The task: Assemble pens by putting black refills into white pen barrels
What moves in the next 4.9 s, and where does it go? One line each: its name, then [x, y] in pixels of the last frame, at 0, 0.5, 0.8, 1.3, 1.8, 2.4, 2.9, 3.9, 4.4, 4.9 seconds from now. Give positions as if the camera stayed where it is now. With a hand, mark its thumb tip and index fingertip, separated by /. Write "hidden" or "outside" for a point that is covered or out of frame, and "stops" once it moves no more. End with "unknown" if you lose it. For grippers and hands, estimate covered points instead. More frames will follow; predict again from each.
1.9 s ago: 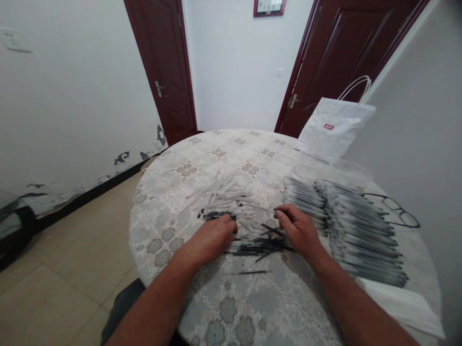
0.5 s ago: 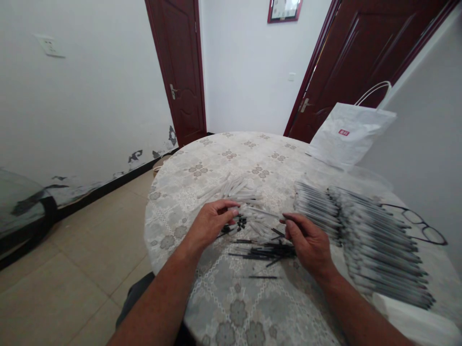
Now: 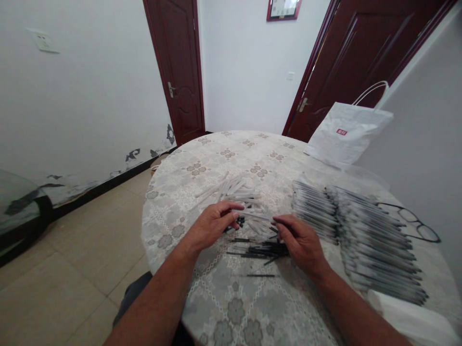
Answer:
translucent white pen: [256, 217] [247, 216] [247, 215] [248, 217] [260, 228] [309, 217] hidden hidden hidden hidden
left hand: [239, 214]/[243, 209] [236, 205]/[237, 205] [237, 206]/[239, 206] [240, 207]/[241, 206] [253, 234]/[257, 229] [237, 207]/[236, 208] [219, 195]/[219, 195] [235, 206]/[240, 204] [253, 200]/[255, 202] [255, 199]/[256, 201]
right hand: [279, 228]/[273, 222] [267, 236]/[257, 224] [267, 235]/[258, 223] [267, 229]/[259, 230] [265, 236]/[259, 230] [313, 220]/[312, 221] [317, 222]/[315, 222] [278, 216]/[276, 214] [284, 231]/[282, 231] [287, 236]/[283, 235]

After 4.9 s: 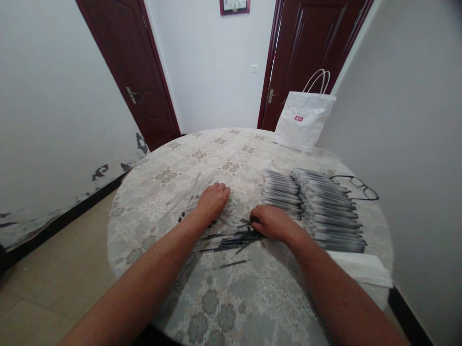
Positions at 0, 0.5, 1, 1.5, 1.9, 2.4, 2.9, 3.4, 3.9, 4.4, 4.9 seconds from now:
translucent white pen barrel: hidden [209, 200] [209, 213] [212, 219] [216, 220] [212, 229] [162, 214] [153, 201] [150, 204] [158, 205] [171, 207]
black pen refill: [249, 222] [246, 209] [250, 198] [244, 204] [235, 212] hidden hidden hidden hidden hidden hidden
left hand: [224, 196]/[226, 197] [208, 204]/[208, 199] [208, 220]/[215, 211] [212, 226]/[219, 220] [214, 228]/[221, 222] [213, 231]/[213, 228] [174, 211]/[176, 203] [151, 199]/[156, 197] [149, 200]/[154, 199] [158, 203]/[162, 203] [174, 206]/[177, 206]
right hand: [255, 223]/[253, 223] [256, 217]/[252, 217] [241, 205]/[241, 205] [237, 210]/[234, 209] [232, 217]/[231, 209] [232, 223]/[223, 209] [243, 217]/[239, 216] [216, 225]/[217, 226] [215, 225]/[215, 225] [214, 211]/[215, 208] [209, 215]/[210, 208]

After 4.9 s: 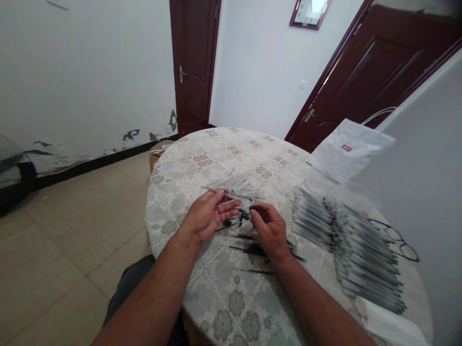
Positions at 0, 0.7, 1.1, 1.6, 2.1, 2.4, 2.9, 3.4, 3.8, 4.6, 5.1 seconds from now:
translucent white pen barrel: [222, 192] [231, 199] [232, 201] [233, 202] [233, 201] [235, 202] [236, 206] [235, 205] [238, 203] [282, 213] [286, 210]
left hand: [225, 192]/[226, 193] [233, 198]/[235, 197] [235, 200]/[239, 201] [236, 201]/[239, 200] [236, 201]/[238, 201] [237, 202]/[239, 202] [239, 203]/[240, 203] [239, 203]/[240, 205] [239, 203]/[238, 200] [252, 229]/[253, 226] [253, 212]/[251, 207]
right hand: [252, 213]/[253, 207] [251, 214]/[252, 209] [254, 212]/[252, 213] [254, 215]/[252, 212] [254, 215]/[254, 211] [258, 214]/[252, 219] [257, 215]/[253, 226] [256, 216]/[253, 224] [257, 213]/[253, 212] [297, 224]/[292, 222] [301, 224]/[295, 220]

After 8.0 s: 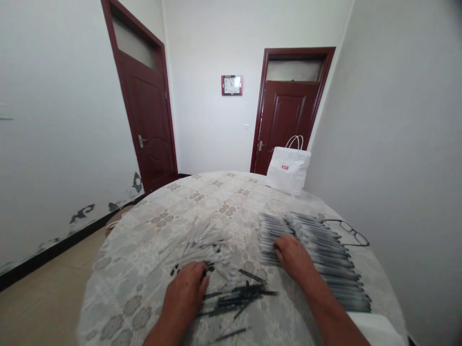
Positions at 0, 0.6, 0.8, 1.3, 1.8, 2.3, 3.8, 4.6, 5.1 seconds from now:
left hand: [204, 279]/[207, 278] [205, 284]/[206, 287] [206, 285]/[207, 287] [194, 272]/[197, 268] [184, 271]/[188, 266] [182, 269]/[186, 267] [178, 268]/[182, 266] [182, 266]/[186, 267] [193, 269]/[195, 264]

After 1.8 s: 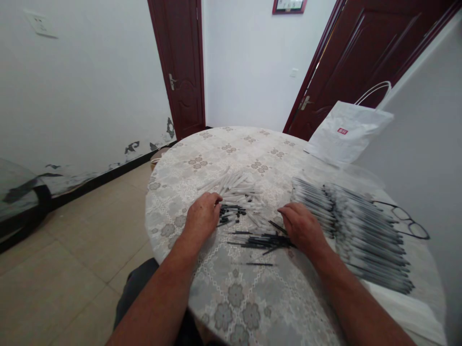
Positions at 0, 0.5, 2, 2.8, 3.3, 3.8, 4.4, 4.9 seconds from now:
translucent white pen barrel: hidden hidden hidden hidden [223, 203] [222, 200] [209, 194] [210, 193]
black pen refill: hidden hidden hidden hidden hidden hidden [242, 212] [245, 201]
left hand: [219, 206]/[222, 203] [217, 204]/[219, 203] [214, 202]/[216, 201] [218, 202]/[221, 203] [228, 206]/[230, 203] [227, 199]/[230, 202] [212, 189]/[211, 193] [209, 188]/[207, 192]
right hand: [284, 215]/[278, 213] [278, 217]/[273, 215] [284, 219]/[282, 221] [257, 198]/[257, 197] [265, 207]/[262, 208] [254, 214]/[249, 208] [247, 215]/[247, 215] [252, 211]/[247, 209]

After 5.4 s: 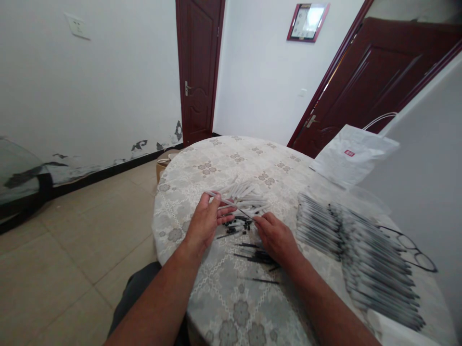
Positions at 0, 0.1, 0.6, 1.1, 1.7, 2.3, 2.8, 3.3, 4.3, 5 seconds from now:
translucent white pen barrel: [223, 200] [223, 200] [230, 205] [237, 213] [228, 207] [233, 210] [234, 211] stops
left hand: [222, 195]/[220, 197] [223, 196]/[221, 198] [229, 199]/[227, 201] [236, 207]/[237, 212] [229, 202]/[227, 203] [240, 210]/[232, 209] [242, 212]/[235, 210] [243, 214]/[235, 210] [246, 216]/[237, 213] [245, 216]/[238, 214]
right hand: [259, 225]/[252, 222] [260, 226]/[252, 222] [262, 224]/[252, 217] [257, 226]/[255, 223] [251, 227]/[250, 228] [256, 223]/[254, 218] [256, 224]/[255, 219] [260, 221]/[254, 228] [257, 225]/[254, 233] [257, 226]/[255, 226]

